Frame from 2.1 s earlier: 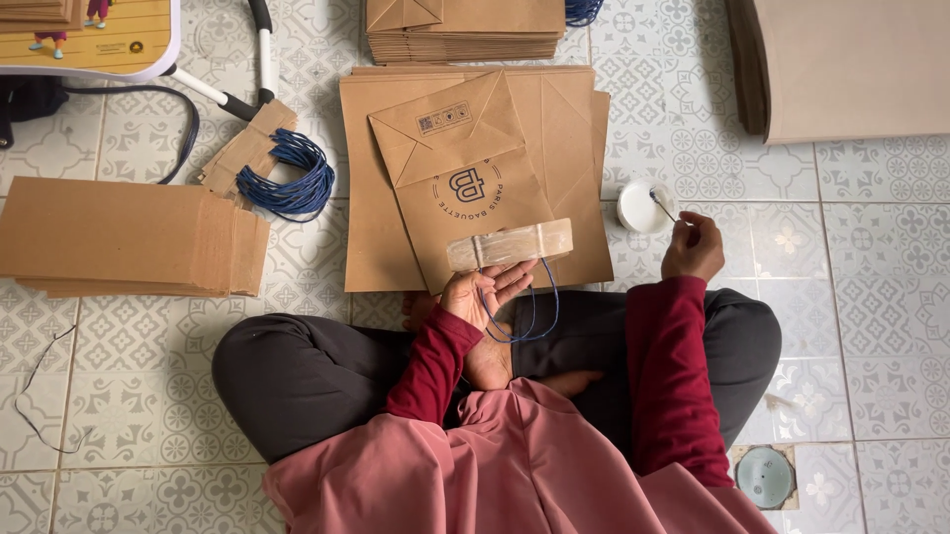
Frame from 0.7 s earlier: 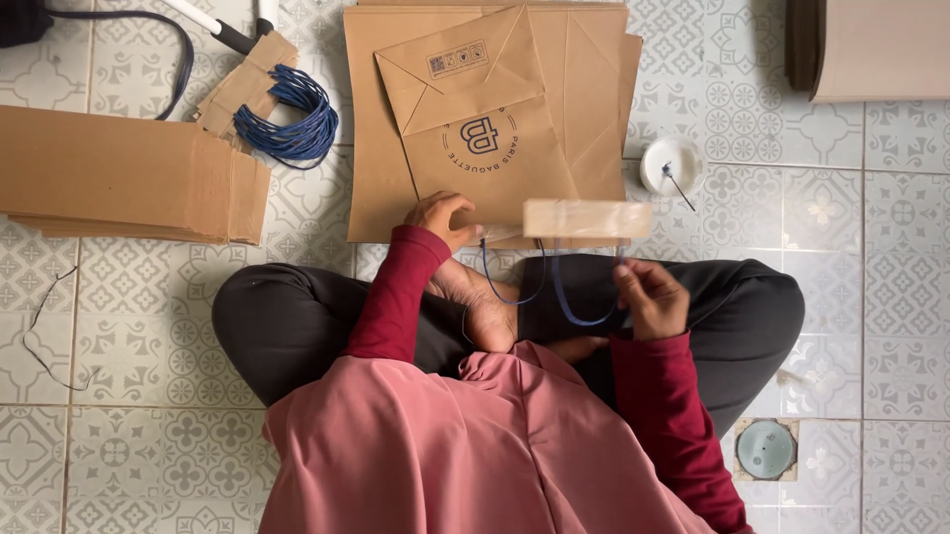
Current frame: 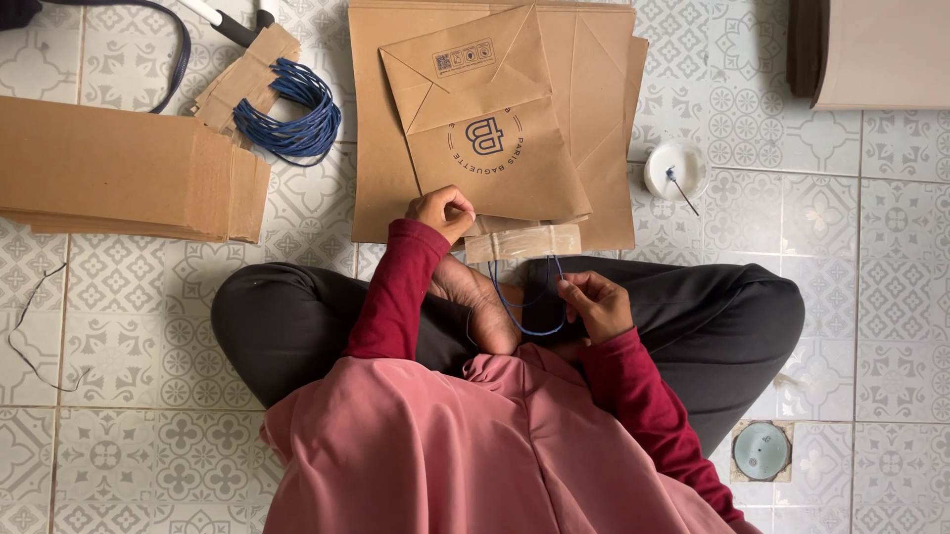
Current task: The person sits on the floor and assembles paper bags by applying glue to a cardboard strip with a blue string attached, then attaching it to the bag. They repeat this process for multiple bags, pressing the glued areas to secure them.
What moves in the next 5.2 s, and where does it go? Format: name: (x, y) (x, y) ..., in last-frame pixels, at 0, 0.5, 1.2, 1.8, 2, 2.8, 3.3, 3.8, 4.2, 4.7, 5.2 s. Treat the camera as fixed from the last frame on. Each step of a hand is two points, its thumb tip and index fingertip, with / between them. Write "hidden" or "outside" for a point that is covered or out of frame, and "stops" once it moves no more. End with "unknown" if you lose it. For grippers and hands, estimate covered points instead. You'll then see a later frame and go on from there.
cardboard strip with blue string handle: (522, 243) (523, 239) (515, 231) (516, 233) (514, 233) (515, 233) (514, 234) (514, 235) (513, 235) (528, 217) (500, 176)
left hand: (470, 217)/(472, 211) (471, 217)/(473, 210) (470, 223)/(479, 213) (472, 227)/(505, 204) (471, 228)/(504, 206) (473, 233)/(505, 212) (474, 235)/(505, 213) (475, 245)/(499, 231) (475, 252)/(496, 235) (480, 211)/(487, 202) (464, 186)/(468, 178)
right hand: (560, 284)/(560, 282) (564, 278)/(565, 277) (558, 252)/(558, 244) (556, 248)/(555, 242) (557, 249)/(553, 243) (561, 249)/(555, 241) (559, 251)/(553, 244) (557, 251)/(552, 243) (555, 244)/(552, 232) (591, 182)/(585, 170) (538, 162)/(544, 157)

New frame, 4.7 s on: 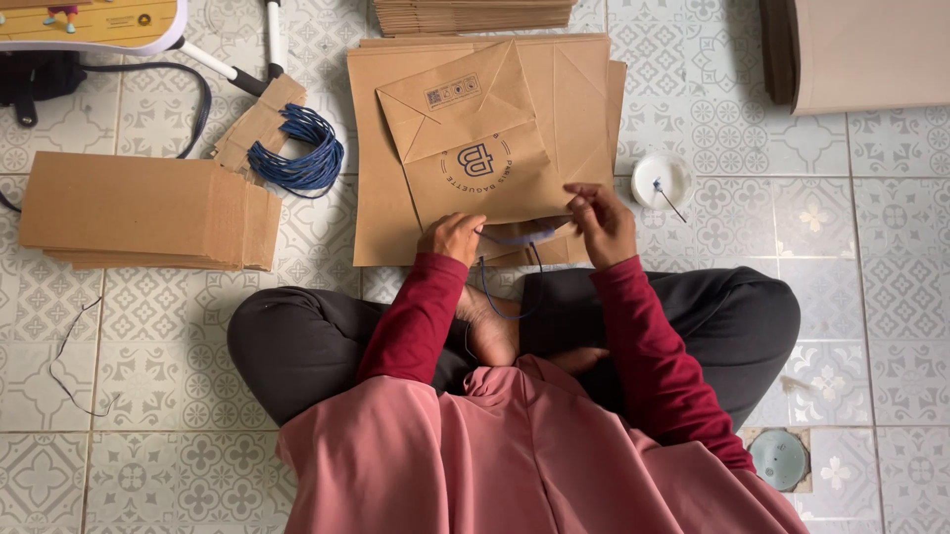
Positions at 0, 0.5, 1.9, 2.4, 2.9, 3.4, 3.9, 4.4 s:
brown paper bag with blue logo: (472, 153) (472, 156) (476, 170) (476, 172) (476, 172) (476, 172) (476, 171) (479, 157)
cardboard strip with blue string handle: (520, 234) (492, 197) (489, 219) (490, 222) (491, 223) (491, 223) (492, 223) (497, 214)
left hand: (477, 231)/(483, 222) (458, 208)/(462, 200) (437, 222)/(443, 216) (437, 225)/(446, 215) (436, 227)/(446, 216) (436, 228)/(445, 216) (437, 228)/(445, 217) (446, 220)/(457, 213)
right hand: (574, 198)/(568, 187) (527, 183)/(532, 178) (530, 216)/(532, 211) (534, 221)/(535, 217) (533, 221)/(534, 219) (534, 222)/(533, 218) (534, 222)/(535, 217) (537, 210)/(538, 204)

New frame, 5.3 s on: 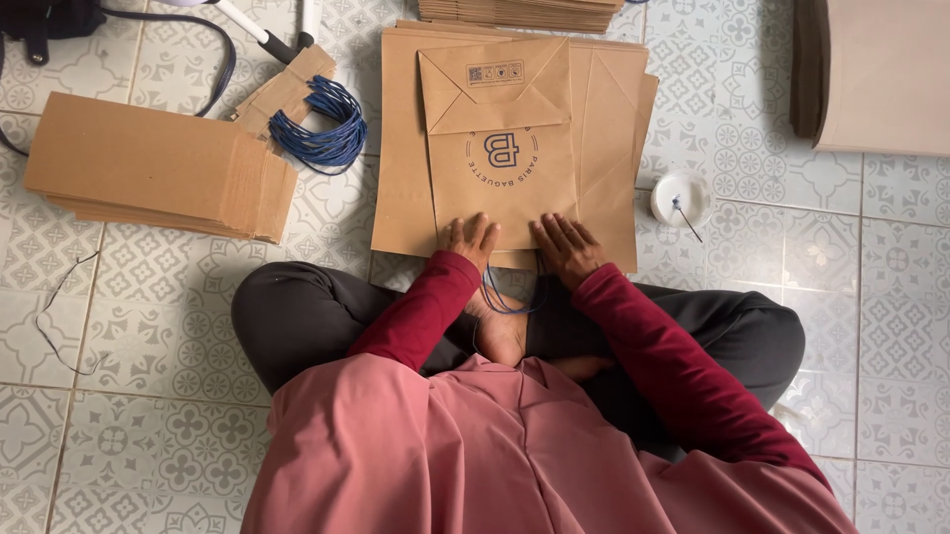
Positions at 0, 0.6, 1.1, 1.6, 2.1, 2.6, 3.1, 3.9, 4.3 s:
left hand: (473, 259)/(495, 227) (489, 263)/(488, 231) (501, 264)/(486, 234) (520, 253)/(497, 220) (519, 259)/(506, 224) (517, 246)/(512, 212) (518, 250)/(512, 210) (511, 281)/(510, 250) (493, 257)/(481, 220)
right hand: (545, 243)/(533, 223) (490, 261)/(493, 222) (499, 264)/(488, 232) (511, 264)/(508, 228) (517, 231)/(524, 198) (530, 246)/(551, 211) (527, 226)/(548, 193) (509, 262)/(519, 230) (507, 257)/(511, 223)

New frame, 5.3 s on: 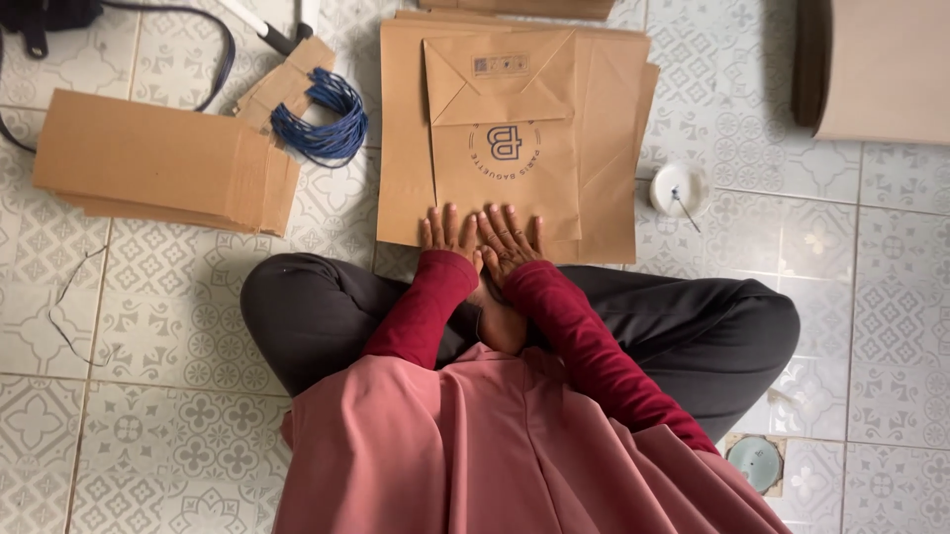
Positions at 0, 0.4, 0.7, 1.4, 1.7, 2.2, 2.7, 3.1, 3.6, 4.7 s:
brown paper bag with blue logo: (503, 138) (503, 138) (503, 138) (503, 138) (503, 138) (509, 141) (511, 140) (508, 143) (507, 144) (528, 157)
cardboard strip with blue string handle: hidden hidden hidden hidden (514, 230) (522, 233) (524, 232) (524, 232) (522, 234) (577, 214)
left hand: (478, 253)/(472, 219) (477, 244)/(480, 218) (479, 245)/(487, 219) (501, 246)/(497, 208) (465, 223)/(441, 190) (474, 218)/(439, 193) (475, 220)/(442, 199) (471, 220)/(439, 198) (473, 225)/(442, 204) (521, 229)/(482, 226)
right hand: (481, 249)/(476, 215) (484, 258)/(493, 214) (486, 262)/(490, 218) (513, 243)/(521, 208) (582, 218)/(596, 195) (571, 214)/(588, 194) (514, 293)/(518, 291) (521, 294)/(524, 295) (522, 296)/(525, 294) (539, 286)/(565, 241)

